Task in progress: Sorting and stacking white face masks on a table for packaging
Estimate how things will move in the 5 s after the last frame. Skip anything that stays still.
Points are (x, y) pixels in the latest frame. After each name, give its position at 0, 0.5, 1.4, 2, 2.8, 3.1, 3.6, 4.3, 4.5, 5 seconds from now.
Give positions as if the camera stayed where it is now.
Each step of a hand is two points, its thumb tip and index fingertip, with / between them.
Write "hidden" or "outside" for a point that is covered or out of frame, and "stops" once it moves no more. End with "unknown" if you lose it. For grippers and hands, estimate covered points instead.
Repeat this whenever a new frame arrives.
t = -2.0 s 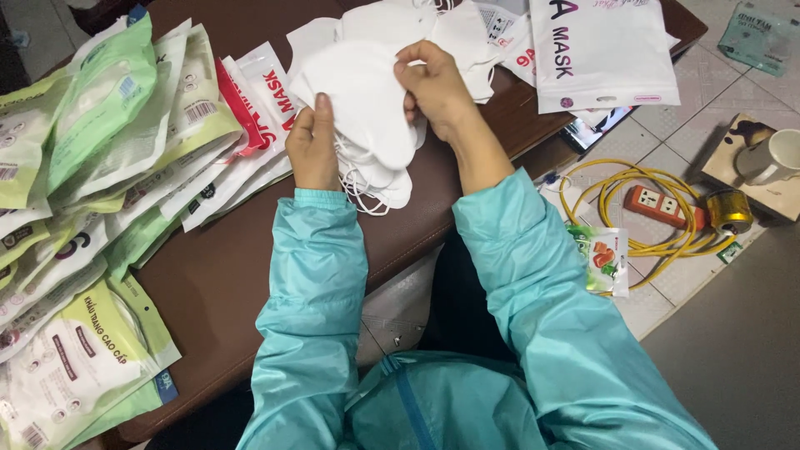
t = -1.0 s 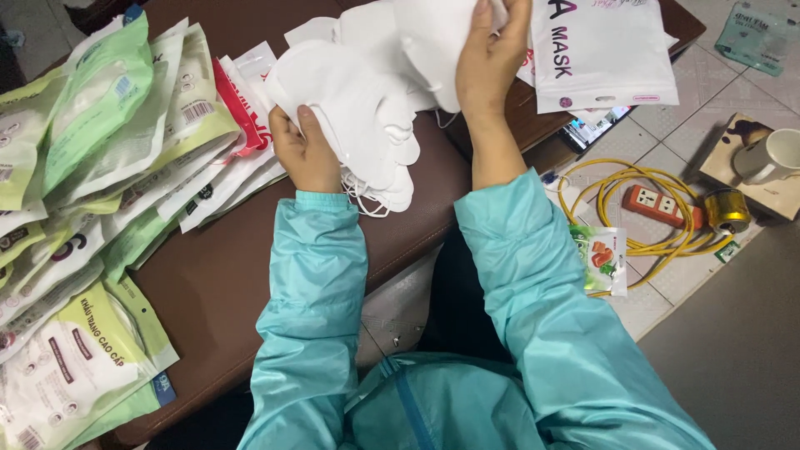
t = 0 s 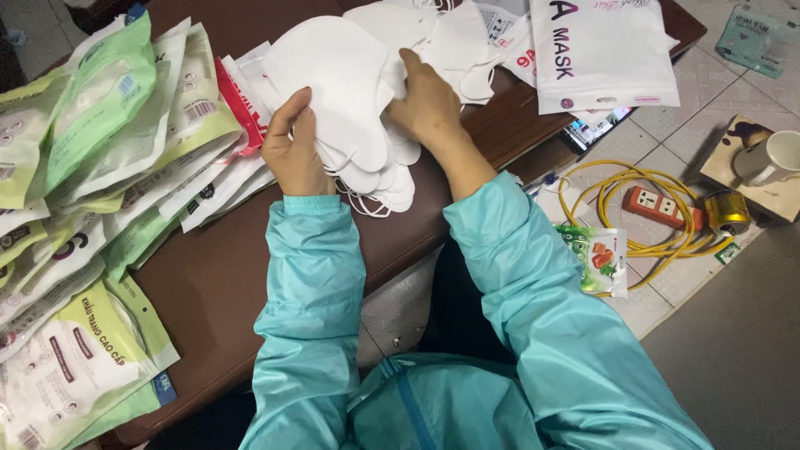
stack of white face masks: (335, 110) (333, 111) (336, 111) (340, 110) (341, 109) (336, 106) (340, 110) (354, 138) (351, 133) (348, 123)
white face mask: hidden hidden (392, 36) (341, 85) (339, 87) (333, 83) (335, 88) hidden hidden hidden
white face mask: hidden hidden hidden (415, 58) (421, 46) (427, 42) (417, 49) (358, 79) (358, 74) (379, 52)
left hand: (311, 109)/(301, 93) (310, 109)/(302, 94) (317, 98)/(313, 89) (321, 111)/(272, 79) (319, 111)/(320, 96) (314, 111)/(311, 95) (313, 101)/(318, 95) (290, 100)/(323, 88) (311, 101)/(321, 131) (327, 119)/(269, 78)
right hand: (391, 98)/(404, 49) (384, 79)/(406, 8) (428, 34)/(436, 21) (420, 72)/(460, 37) (437, 35)/(448, 27) (459, 15)/outside (460, 27)/(459, 7) (397, 58)/(401, 49) (395, 55)/(402, 59) (414, 43)/(422, 45)

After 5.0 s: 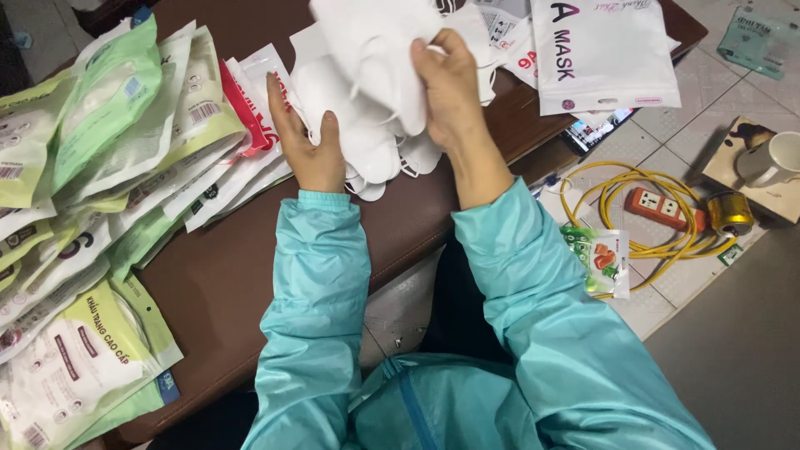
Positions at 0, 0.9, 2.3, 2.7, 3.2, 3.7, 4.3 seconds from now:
stack of white face masks: (348, 122) (350, 117) (354, 118) (351, 120) (358, 131) (336, 111) (330, 105)
white face mask: (378, 53) (344, 87) hidden hidden hidden hidden hidden
white face mask: hidden (422, 79) (346, 93) (343, 95) hidden hidden hidden
white face mask: hidden hidden (421, 81) (433, 60) (375, 79) (330, 90) (328, 93)
left hand: (327, 119)/(270, 78) (326, 108)/(327, 110) (318, 109)/(289, 79) (319, 110)/(320, 91) (330, 95)/(326, 86) (295, 99)/(232, 81) (292, 106)/(287, 88)
right hand: (412, 43)/(420, 45) (421, 80)/(447, 38) (429, 76)/(457, 44) (470, 27)/(469, 20) (407, 37)/(413, 34) (379, 93)/(400, 52) (411, 72)/(423, 19)

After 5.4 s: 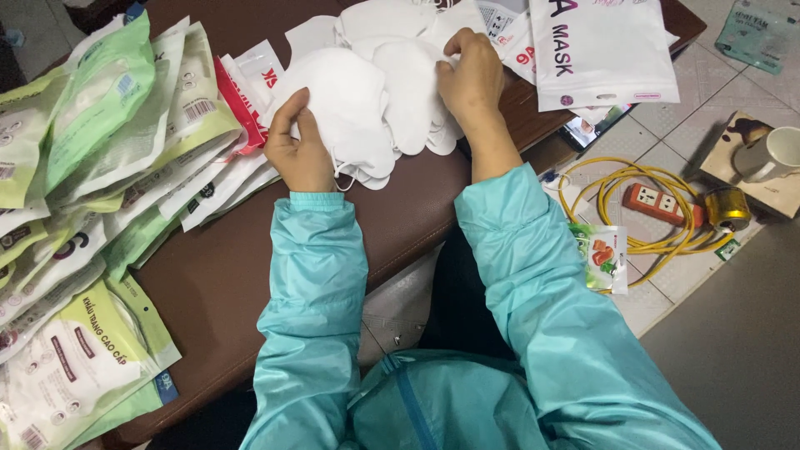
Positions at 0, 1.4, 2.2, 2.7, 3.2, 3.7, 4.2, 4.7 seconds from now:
stack of white face masks: (338, 115) (349, 122) (351, 121) (351, 121) (351, 126) (349, 125) (347, 127) (353, 121)
white face mask: (410, 85) (376, 103) (351, 111) (349, 106) hidden hidden hidden hidden
white face mask: hidden hidden (413, 81) (414, 44) (349, 103) (342, 100) (339, 102) hidden
white face mask: hidden hidden hidden hidden hidden (391, 74) (414, 48) (348, 94)
left hand: (303, 110)/(303, 93) (297, 97)/(322, 90) (320, 104)/(323, 125) (323, 105)/(327, 102) (326, 104)/(309, 88) (315, 111)/(315, 89) (311, 113)/(311, 90) (327, 103)/(321, 89)
right hand: (444, 63)/(449, 53) (396, 60)/(404, 47) (423, 84)/(440, 71) (459, 4)/outside (395, 47)/(393, 42) (397, 88)/(425, 45) (447, 17)/outside (378, 65)/(384, 49)

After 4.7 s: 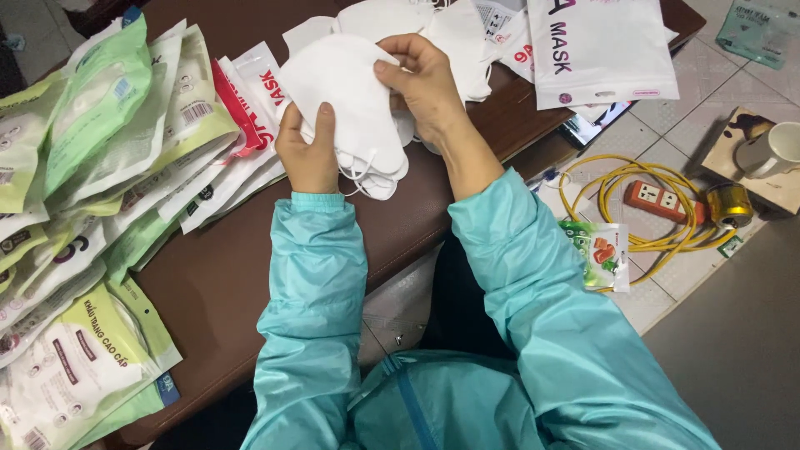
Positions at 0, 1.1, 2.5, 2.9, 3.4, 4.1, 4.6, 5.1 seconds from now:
white face mask: hidden (422, 42) (346, 100) (344, 100) (346, 101) (350, 103) (363, 105) hidden
white face mask: hidden hidden hidden (420, 70) (423, 68) (418, 67) (413, 46) (358, 73)
left hand: (324, 105)/(317, 91) (308, 107)/(304, 90) (309, 102)/(316, 119) (308, 102)/(317, 114) (308, 101)/(318, 112) (319, 107)/(321, 112) (336, 106)/(337, 102) (306, 98)/(317, 88)
right hand: (375, 66)/(381, 50) (455, 8)/(459, 3) (401, 83)/(428, 49) (406, 85)/(443, 45) (426, 78)/(458, 43) (426, 81)/(452, 45) (456, 22)/(462, 13) (390, 62)/(400, 23)

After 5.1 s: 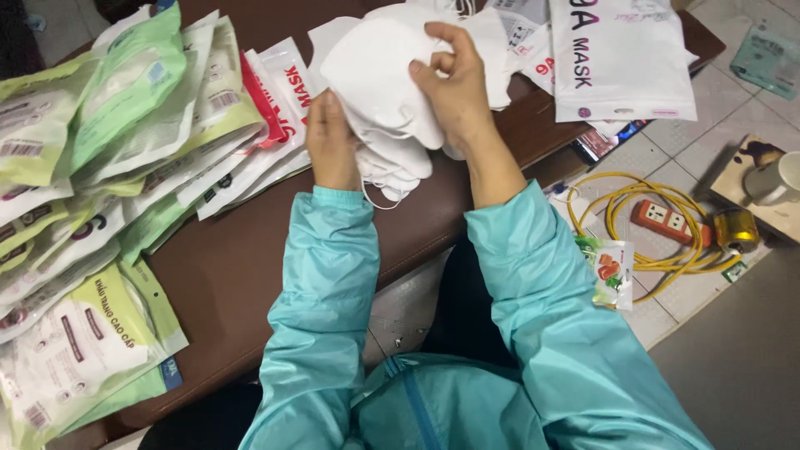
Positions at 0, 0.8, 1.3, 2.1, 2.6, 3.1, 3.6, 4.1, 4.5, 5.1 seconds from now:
stack of white face masks: (378, 122) (355, 129) (389, 119) (356, 141) (352, 124) (349, 131) (352, 127) (355, 128) (348, 127) (366, 133)
white face mask: (381, 75) (355, 108) (385, 105) hidden hidden hidden hidden hidden hidden hidden
white face mask: hidden hidden hidden (389, 81) (346, 106) (343, 117) hidden hidden hidden hidden
white face mask: hidden hidden hidden hidden hidden (455, 17) (343, 99) (346, 103) (341, 103) hidden
white face mask: hidden hidden hidden hidden hidden hidden hidden (441, 87) (443, 60) (363, 121)
left hand: (329, 96)/(339, 87) (323, 112)/(311, 90) (357, 114)/(352, 88) (335, 117)/(334, 101) (319, 116)/(305, 95) (318, 126)/(303, 93) (318, 114)/(310, 100) (325, 119)/(325, 104) (318, 119)/(318, 103) (336, 115)/(338, 106)
right hand: (413, 66)/(426, 30) (396, 98)/(405, 75) (464, 105)/(459, 68) (413, 54)/(419, 45) (417, 102)/(425, 72) (484, 20)/(489, 27) (430, 65)/(442, 62) (462, 66)/(470, 38) (487, 11)/(491, 21) (421, 45)/(422, 50)

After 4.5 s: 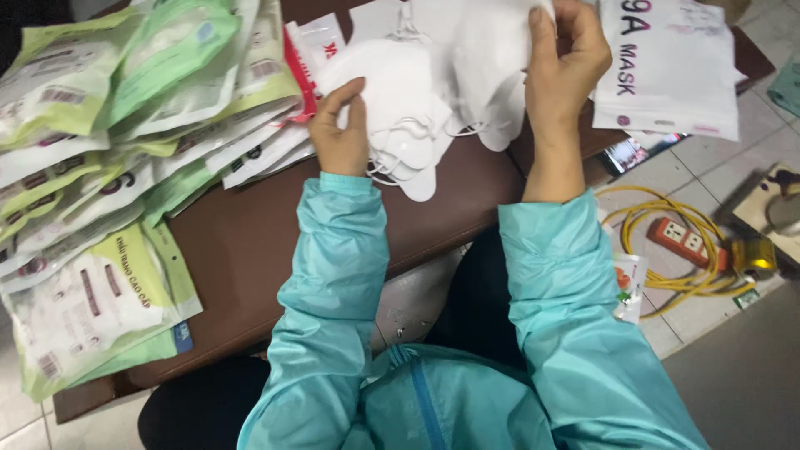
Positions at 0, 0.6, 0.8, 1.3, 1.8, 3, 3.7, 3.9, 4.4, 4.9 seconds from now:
stack of white face masks: (385, 110) (402, 118) (403, 117) (402, 118) (407, 113) (397, 106) (407, 103) (414, 103) (409, 111) (425, 115)
white face mask: (490, 53) (401, 105) (402, 105) (401, 106) hidden hidden hidden hidden hidden hidden
white face mask: hidden hidden (481, 69) (484, 48) (408, 85) (396, 80) hidden hidden hidden hidden
white face mask: hidden hidden hidden hidden hidden (515, 60) (409, 81) (417, 86) hidden hidden
white face mask: hidden hidden hidden hidden hidden hidden (479, 80) (488, 59) (440, 93) (431, 99)
left hand: (356, 99)/(359, 82) (375, 96)/(377, 88) (377, 95)/(380, 86) (376, 95)/(378, 86) (387, 97)/(387, 94) (372, 91)/(371, 81) (386, 95)/(382, 95) (400, 101)/(389, 80) (380, 95)/(375, 76) (411, 107)/(350, 58)
right hand: (542, 8)/(545, 18) (469, 35)/(469, 41) (478, 74)/(519, 44) (531, 25)/(542, 3) (441, 61)/(445, 60) (553, 14)/(569, 10) (465, 99)/(484, 80) (525, 34)/(531, 30) (473, 55)/(487, 49) (445, 71)/(468, 35)

